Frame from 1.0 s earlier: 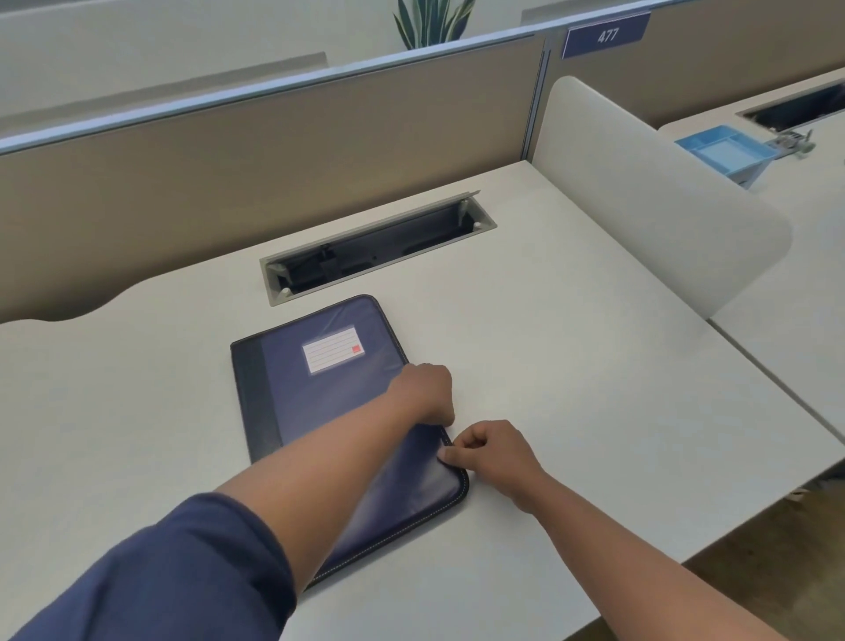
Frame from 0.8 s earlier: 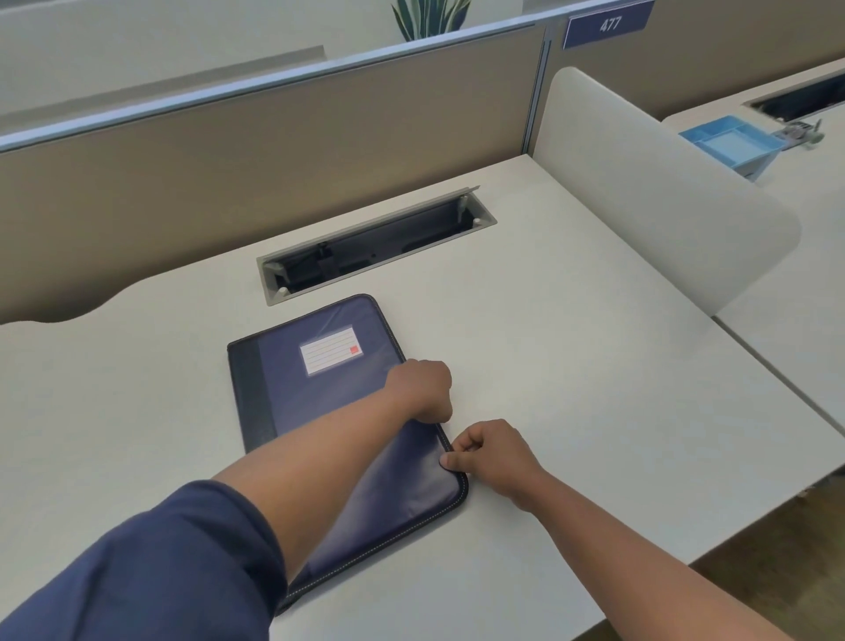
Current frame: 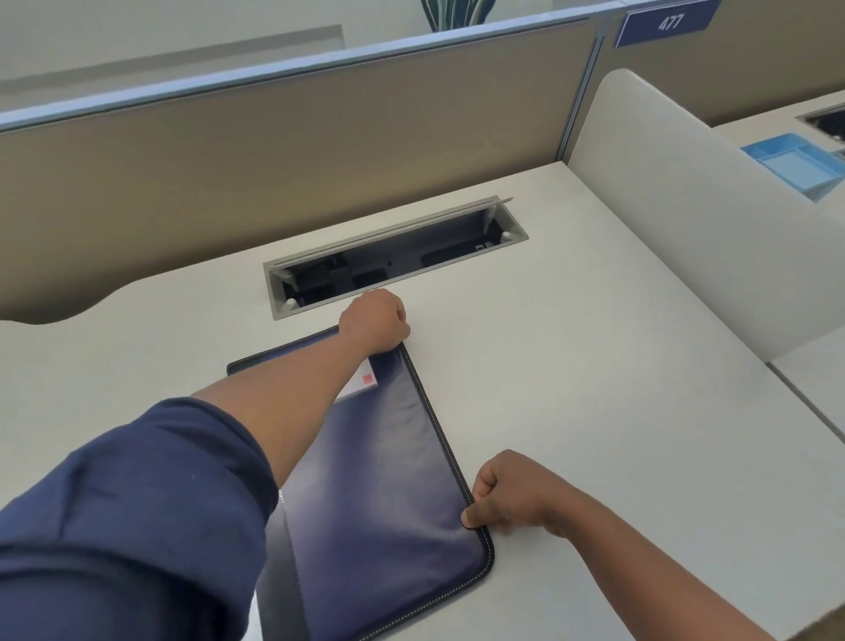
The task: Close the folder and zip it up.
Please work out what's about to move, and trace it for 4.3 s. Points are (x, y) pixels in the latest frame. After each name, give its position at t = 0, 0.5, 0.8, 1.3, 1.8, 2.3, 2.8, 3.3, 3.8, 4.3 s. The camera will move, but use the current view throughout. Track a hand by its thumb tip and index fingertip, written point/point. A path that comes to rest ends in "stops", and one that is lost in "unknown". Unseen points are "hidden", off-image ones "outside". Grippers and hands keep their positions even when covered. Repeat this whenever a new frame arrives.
navy blue zippered folder: (359, 476) (360, 466) (361, 463) (355, 465) (354, 468) (351, 471) (344, 491) (325, 492) (316, 483) (307, 518)
left hand: (397, 330)/(402, 333) (401, 332)/(400, 330) (387, 312)/(386, 312) (287, 335)/(278, 335) (226, 357)/(225, 361) (251, 421)/(231, 396) (316, 604)/(273, 513) outside/(259, 541) outside/(252, 528) (216, 517)/(162, 451)
right hand: (464, 521)/(485, 510) (393, 360)/(408, 362) (396, 362)/(411, 358) (400, 361)/(415, 358) (397, 361)/(413, 361) (414, 423)/(414, 393) (429, 549)/(440, 468) (400, 567)/(423, 477) (386, 557)/(414, 467) (338, 481)/(351, 402)

